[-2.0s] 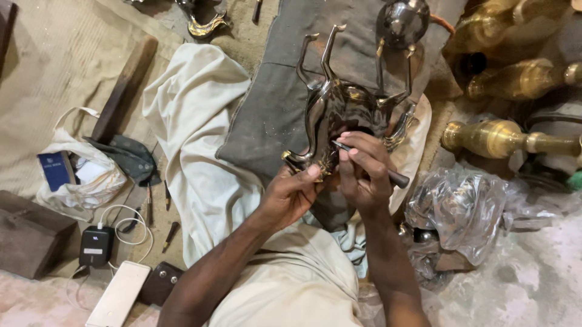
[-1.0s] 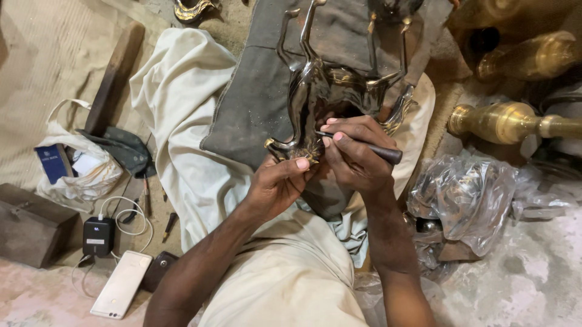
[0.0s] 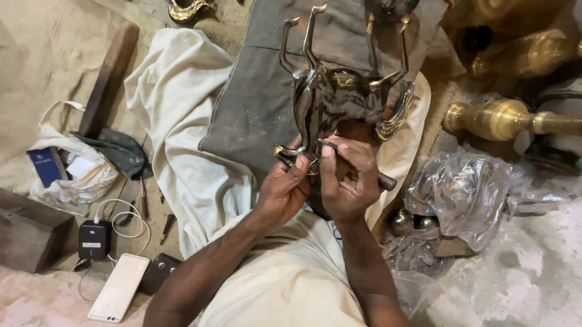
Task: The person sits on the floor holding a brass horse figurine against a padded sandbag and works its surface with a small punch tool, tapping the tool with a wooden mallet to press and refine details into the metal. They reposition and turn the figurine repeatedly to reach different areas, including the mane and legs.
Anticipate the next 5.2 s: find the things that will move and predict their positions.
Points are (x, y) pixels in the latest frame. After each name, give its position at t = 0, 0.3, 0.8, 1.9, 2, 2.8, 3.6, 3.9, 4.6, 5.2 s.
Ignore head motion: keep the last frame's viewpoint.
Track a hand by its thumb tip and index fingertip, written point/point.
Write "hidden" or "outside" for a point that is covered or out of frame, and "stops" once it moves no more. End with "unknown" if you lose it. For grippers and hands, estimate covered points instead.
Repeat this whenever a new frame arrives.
small punch tool with yellow band: (359, 165) (364, 164) (360, 161) (358, 172) (357, 170) (358, 166) (358, 169) (358, 170) (345, 154) (347, 150)
left hand: (300, 158)/(316, 130) (304, 158)/(321, 128) (303, 156)/(320, 128) (304, 159)/(317, 132) (304, 159)/(317, 131) (290, 152)/(318, 131) (280, 152)/(317, 131) (279, 150)/(315, 134) (286, 150)/(319, 133) (285, 147)/(320, 130)
right hand: (327, 154)/(342, 151) (332, 146)/(345, 142) (328, 145)/(337, 143) (328, 156)/(344, 156) (329, 154)/(342, 154) (324, 151)/(335, 154) (325, 157)/(336, 158) (325, 160)/(337, 160) (324, 162)/(323, 155) (323, 159)/(326, 153)

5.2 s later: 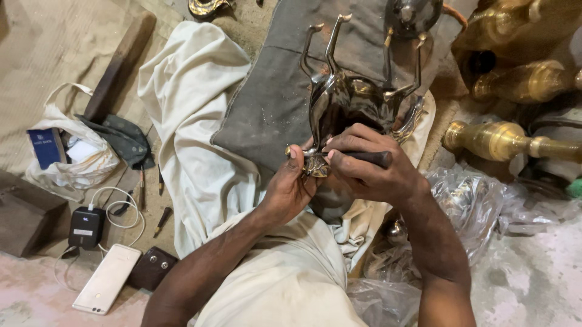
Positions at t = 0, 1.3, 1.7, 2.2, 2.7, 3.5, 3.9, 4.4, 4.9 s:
small punch tool with yellow band: (353, 157) (351, 151) (358, 147) (365, 164) (363, 166) (362, 166) (362, 168) (363, 161) (362, 159)
right hand: (327, 164)/(331, 158) (336, 160)/(333, 157) (334, 158)/(341, 153) (335, 151)/(351, 151) (336, 151)/(349, 151) (330, 155)/(342, 153) (330, 159)/(343, 157) (337, 149)/(352, 148) (335, 145)/(347, 144)

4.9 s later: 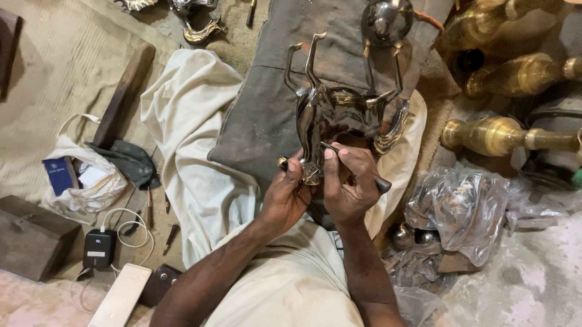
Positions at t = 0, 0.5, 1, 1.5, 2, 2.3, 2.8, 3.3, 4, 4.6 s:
dark brass horse figurine on a ball: (336, 112) (334, 112) (330, 108) (328, 108) (327, 109) (329, 107) (334, 106) (346, 110) (353, 113) (374, 108)
small punch tool with yellow band: (356, 165) (354, 166) (360, 153) (357, 152) (360, 155) (359, 153) (396, 125) (385, 158) (391, 152) (416, 142)
left hand: (288, 158)/(320, 143) (286, 160)/(318, 146) (283, 158)/(312, 142) (284, 159)/(313, 143) (284, 157)/(315, 145) (290, 159)/(314, 145) (314, 174)/(319, 147) (330, 182)/(324, 134) (311, 114)/(351, 123) (346, 115)/(376, 124)
right hand: (329, 154)/(339, 153) (325, 157)/(335, 156) (326, 151)/(339, 145) (323, 149)/(333, 145) (326, 151)/(339, 151) (327, 149)/(341, 148) (358, 133)/(395, 119) (366, 150)/(388, 149) (371, 166)/(393, 147) (374, 139)/(388, 133)

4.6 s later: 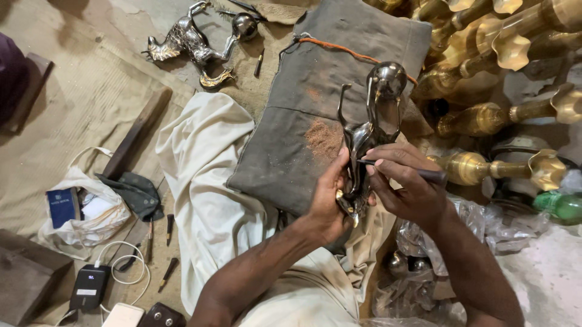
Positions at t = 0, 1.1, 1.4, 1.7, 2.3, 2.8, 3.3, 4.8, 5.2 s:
dark brass horse figurine on a ball: (364, 144) (368, 148) (365, 150) (364, 151) (357, 154) (352, 153) stops
small punch tool with yellow band: (402, 170) (403, 177) (398, 184) (395, 191) (380, 201) (372, 210) (370, 216) (377, 183) (374, 187)
left hand: (341, 149)/(367, 157) (343, 157)/(367, 165) (338, 158)/(363, 163) (334, 161)/(357, 163) (322, 165)/(342, 163) (315, 167)/(337, 166) (314, 165)/(345, 170) (320, 165)/(342, 164) (314, 167)/(333, 166)
right hand: (367, 168)/(380, 163) (365, 178)/(376, 172) (361, 182)/(373, 175) (360, 185)/(371, 180) (349, 194)/(362, 191) (344, 201)/(356, 200) (343, 206)/(354, 206) (344, 182)/(349, 175) (343, 183)/(351, 179)

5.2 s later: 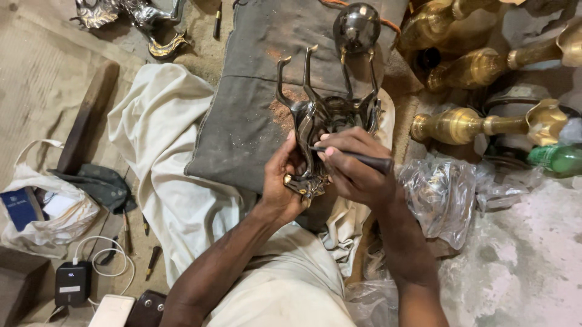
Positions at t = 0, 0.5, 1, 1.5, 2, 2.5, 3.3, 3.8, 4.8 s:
dark brass horse figurine on a ball: (327, 116) (325, 116) (322, 118) (321, 121) (322, 121) (321, 121) (319, 118) (295, 104) (287, 64)
small punch tool with yellow band: (352, 157) (350, 160) (347, 172) (346, 175) (344, 187) (344, 192) (398, 178) (395, 139) (357, 140)
left hand: (289, 137)/(310, 134) (285, 136)/(310, 135) (281, 137)/(304, 134) (280, 138)/(303, 134) (279, 137)/(311, 133) (279, 137)/(314, 134) (271, 133)/(308, 129) (245, 147)/(260, 97) (210, 103)/(231, 75)
right hand: (318, 154)/(324, 150) (316, 158)/(327, 154) (315, 164)/(326, 162) (316, 171)/(325, 169) (315, 177)/(324, 175) (315, 181)/(326, 181) (393, 180)/(406, 175) (390, 136)/(402, 133) (323, 140)/(356, 129)

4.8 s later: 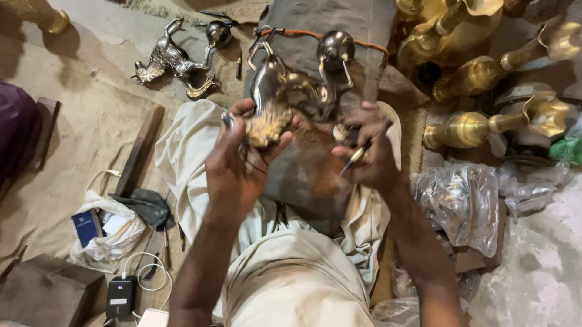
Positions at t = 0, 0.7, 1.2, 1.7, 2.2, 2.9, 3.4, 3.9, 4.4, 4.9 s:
dark brass horse figurine on a ball: (293, 91) (237, 246) (297, 240) (299, 241) (296, 260) (293, 264) (294, 264) (295, 268) (294, 271) (295, 276)
small punch tool with yellow band: (362, 150) (272, 153) (327, 187) (360, 230) (304, 224) (303, 214) (310, 213) (309, 216) (294, 234) (291, 235)
wooden mallet stick: hidden hidden hidden hidden hidden hidden (395, 202) (385, 178) (359, 202) (356, 187)
left hand: (233, 125)/(249, 104) (212, 266)/(228, 223) outside/(299, 276) outside/(294, 283) (302, 237)/(309, 225) (302, 236)/(304, 198) (305, 230)/(312, 204) (302, 231)/(308, 210) (291, 242)/(303, 217) (293, 252)/(296, 229)
right hand: (332, 152)/(360, 140) (231, 163)/(264, 153) (305, 171)/(320, 176) (350, 219)/(344, 197) (364, 230)/(381, 201) (398, 214)/(404, 216) (423, 235)/(419, 203) (429, 208)/(422, 178) (416, 211)/(405, 180) (407, 206)/(404, 180)

